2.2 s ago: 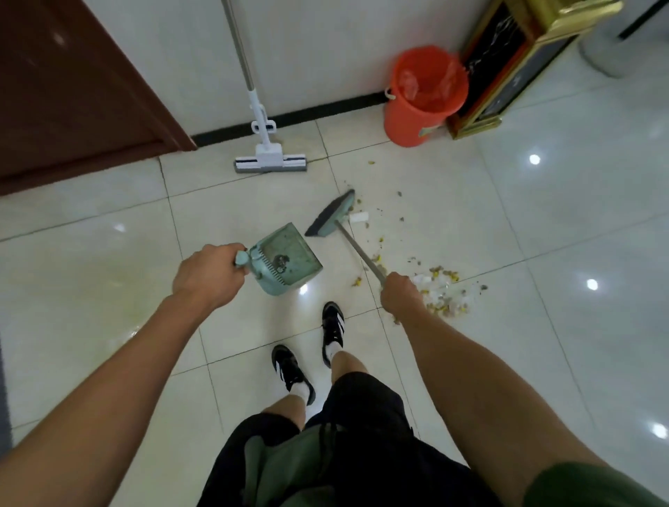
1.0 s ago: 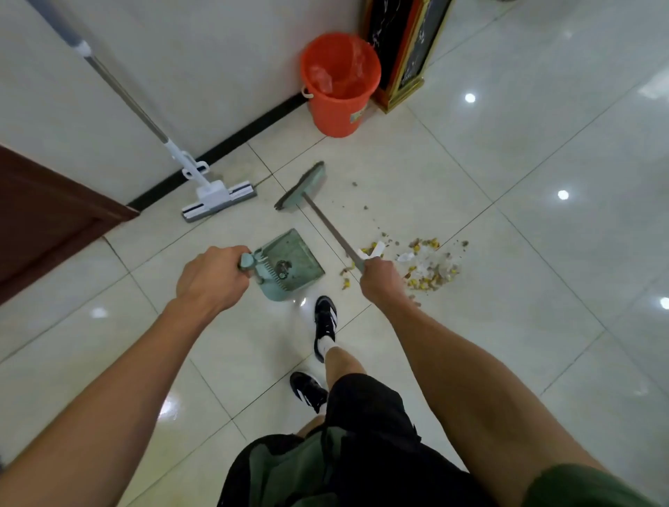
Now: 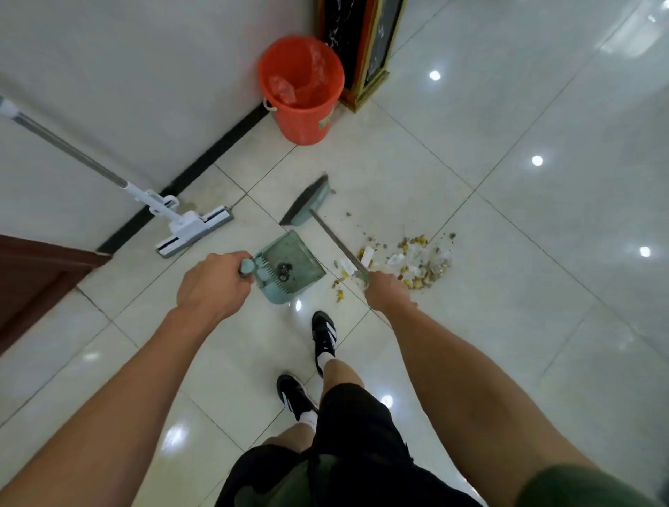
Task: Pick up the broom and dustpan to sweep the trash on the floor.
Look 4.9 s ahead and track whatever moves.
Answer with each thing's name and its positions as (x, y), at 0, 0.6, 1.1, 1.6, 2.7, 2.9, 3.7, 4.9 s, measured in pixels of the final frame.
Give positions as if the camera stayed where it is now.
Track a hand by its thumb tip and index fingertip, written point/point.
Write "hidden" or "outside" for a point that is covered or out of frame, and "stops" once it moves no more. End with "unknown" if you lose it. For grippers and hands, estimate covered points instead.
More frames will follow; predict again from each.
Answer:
green broom with metal handle: (313, 212) (386, 335) (403, 371) (344, 365) (406, 304) (425, 315) (524, 342) (569, 242)
green long-handled dustpan: (286, 268) (315, 377) (352, 445) (310, 453) (393, 363) (419, 376) (529, 431) (575, 379)
pile of paper and food scraps: (410, 262) (417, 271) (407, 271) (407, 271) (407, 271) (407, 271) (460, 276) (597, 310)
left hand: (247, 272)/(248, 275) (271, 380)/(278, 381) (301, 457)/(313, 452) (267, 470)/(273, 465) (374, 398)/(371, 389) (407, 407)/(399, 396) (511, 452)/(511, 450) (563, 403)/(565, 402)
right hand: (377, 288)/(373, 281) (438, 432)/(436, 421) (492, 474)/(474, 446) (436, 423)/(425, 405) (488, 333)/(473, 323) (510, 342)/(487, 330) (629, 354)/(604, 345) (637, 286)/(621, 278)

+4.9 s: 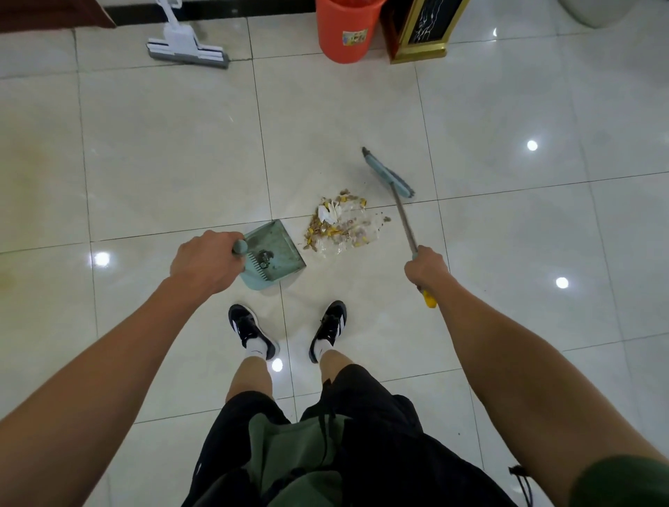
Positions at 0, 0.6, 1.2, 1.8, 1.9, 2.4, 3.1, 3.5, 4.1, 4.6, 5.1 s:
green broom with metal handle: (393, 187) (345, 224) (284, 258) (237, 281) (233, 273) (224, 223) (277, 256) (293, 256) (351, 278) (271, 280) (217, 298)
green long-handled dustpan: (271, 254) (265, 258) (251, 272) (203, 291) (197, 291) (179, 288) (199, 274) (214, 291) (233, 286) (220, 290) (188, 312)
pile of paper and food scraps: (340, 223) (318, 228) (277, 264) (196, 286) (183, 291) (169, 285) (196, 271) (213, 290) (234, 286) (222, 288) (177, 310)
left hand: (237, 254)/(241, 257) (224, 261)/(229, 263) (211, 283)/(213, 286) (172, 291)/(174, 295) (165, 292)/(168, 297) (139, 289)/(141, 295) (162, 273)/(160, 278) (179, 275)/(189, 276) (201, 276)/(205, 278) (184, 284)/(185, 287) (146, 309)/(155, 311)
right hand: (418, 267)/(418, 261) (370, 300)/(372, 294) (332, 351)/(330, 322) (288, 392)/(294, 355) (286, 387)/(291, 352) (266, 329)/(280, 302) (297, 356)/(302, 346) (321, 363)/(325, 351) (353, 376)/(354, 368) (297, 378)/(299, 367) (259, 401)/(264, 387)

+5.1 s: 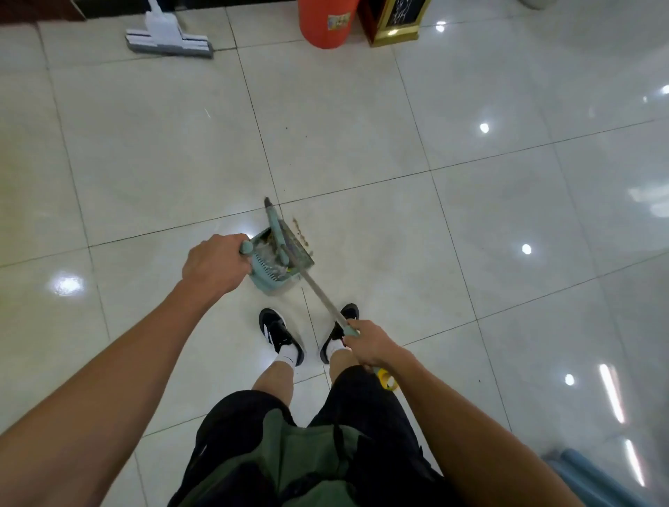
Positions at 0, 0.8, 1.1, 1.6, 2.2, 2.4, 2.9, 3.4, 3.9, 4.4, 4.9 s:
green broom with metal handle: (289, 251) (295, 231) (286, 212) (313, 246) (331, 240) (328, 249) (253, 275) (244, 278) (252, 263) (208, 301) (210, 287)
green long-handled dustpan: (276, 258) (262, 272) (250, 269) (262, 272) (256, 281) (247, 278) (230, 289) (210, 310) (190, 318) (185, 321) (162, 334)
pile of paper and food scraps: (275, 251) (262, 267) (250, 266) (260, 269) (254, 278) (245, 275) (231, 282) (209, 307) (188, 315) (181, 317) (161, 329)
left hand: (237, 259)/(245, 260) (217, 279)/(219, 284) (202, 280)/(201, 283) (211, 284)/(212, 286) (201, 278)/(201, 278) (187, 277)/(185, 278) (183, 291)/(191, 294) (159, 315)/(163, 320) (130, 326)/(130, 328) (138, 329)/(142, 333) (100, 346)/(102, 348)
right hand: (348, 336)/(345, 328) (385, 323)/(378, 313) (363, 289)/(360, 282) (388, 319)/(383, 311) (391, 347)/(385, 330) (373, 335)/(371, 327) (321, 361)/(314, 352) (330, 366)/(323, 359) (312, 341)/(312, 336) (287, 373)/(287, 360) (308, 368)/(302, 358)

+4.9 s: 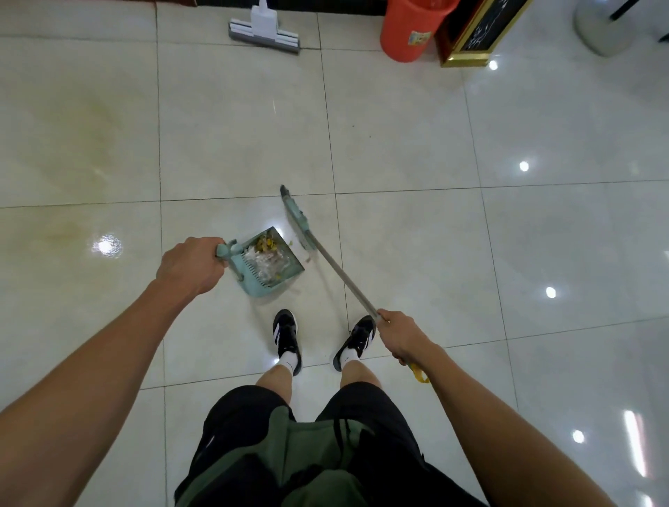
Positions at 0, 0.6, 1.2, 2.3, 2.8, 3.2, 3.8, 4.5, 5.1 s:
green broom with metal handle: (308, 233) (282, 249) (316, 231) (319, 270) (318, 255) (293, 285) (283, 298) (267, 327) (396, 249)
green long-handled dustpan: (268, 261) (260, 265) (281, 296) (274, 334) (264, 314) (265, 314) (254, 340) (241, 362) (334, 284)
pile of paper and food scraps: (268, 257) (260, 261) (279, 293) (275, 331) (265, 309) (265, 310) (253, 335) (239, 358) (330, 279)
left hand: (220, 259)/(221, 261) (212, 275)/(216, 278) (237, 319)/(225, 326) (235, 349)/(222, 352) (229, 331)/(220, 334) (233, 335)/(224, 336) (223, 363)/(218, 361) (208, 385)/(202, 386) (281, 299)/(271, 308)
right hand: (386, 319)/(376, 313) (353, 327)/(346, 325) (378, 308)/(371, 307) (383, 357)/(375, 342) (387, 341)/(378, 325) (374, 369)/(365, 360) (375, 384)/(365, 375) (356, 405)/(349, 395) (439, 333)/(435, 338)

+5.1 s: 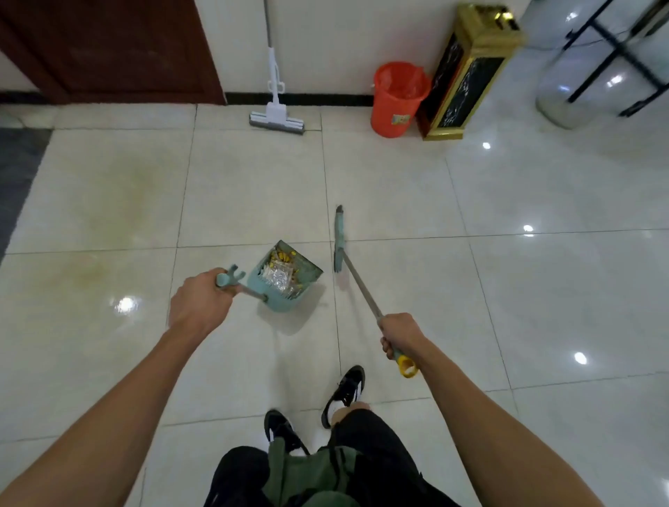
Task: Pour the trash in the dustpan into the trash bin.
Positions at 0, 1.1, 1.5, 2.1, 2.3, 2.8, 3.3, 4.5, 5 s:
green broom with metal handle: (343, 253) (442, 88) (452, 62) (463, 43) (459, 41) (467, 25) (494, 16) (486, 20) (497, 17)
green long-handled dustpan: (285, 276) (406, 40) outside outside outside outside outside outside outside
pile of paper and food scraps: (282, 272) (380, 94) (394, 48) (406, 13) (406, 18) (417, 23) (422, 23) (416, 37) (414, 44)
left hand: (240, 285)/(231, 291) (367, 29)/(362, 30) outside outside outside outside outside outside (475, 7)/(475, 9)
right hand: (385, 328)/(381, 332) (470, 115)/(463, 119) (477, 76)/(469, 81) (488, 49)/(481, 56) (487, 46)/(481, 55) (494, 36)/(488, 43) (511, 35)/(508, 41) (505, 37)/(502, 43) (502, 39)/(499, 46)

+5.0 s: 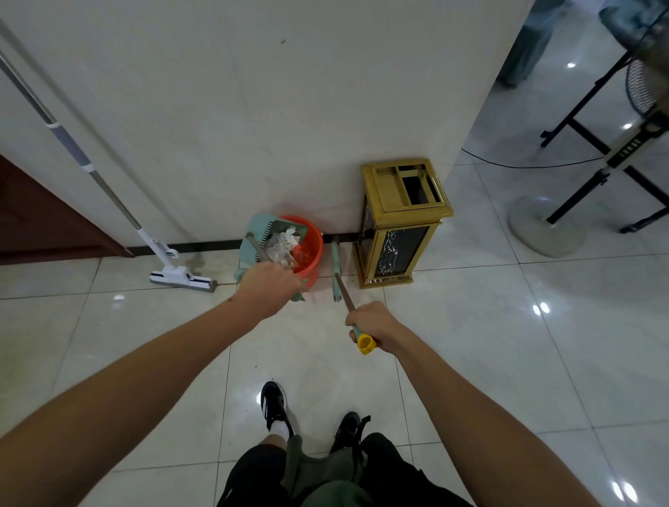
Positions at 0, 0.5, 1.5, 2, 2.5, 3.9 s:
green broom with metal handle: (340, 280) (338, 274) (333, 261) (306, 247) (253, 225) (251, 219)
green long-handled dustpan: (271, 241) (281, 246) (269, 242) (263, 246) (246, 253) (287, 252)
pile of paper and food scraps: (283, 247) (293, 254) (289, 264) stops
left hand: (284, 292)/(291, 286) (279, 314)/(280, 308) (281, 312)/(276, 305) (266, 326)/(259, 321) (236, 338)/(231, 335) (265, 310)/(269, 291)
right hand: (344, 322)/(348, 323) (361, 341)/(361, 341) (357, 347)/(357, 340) (355, 348)/(360, 323) (323, 345)/(325, 312) (373, 333)/(360, 304)

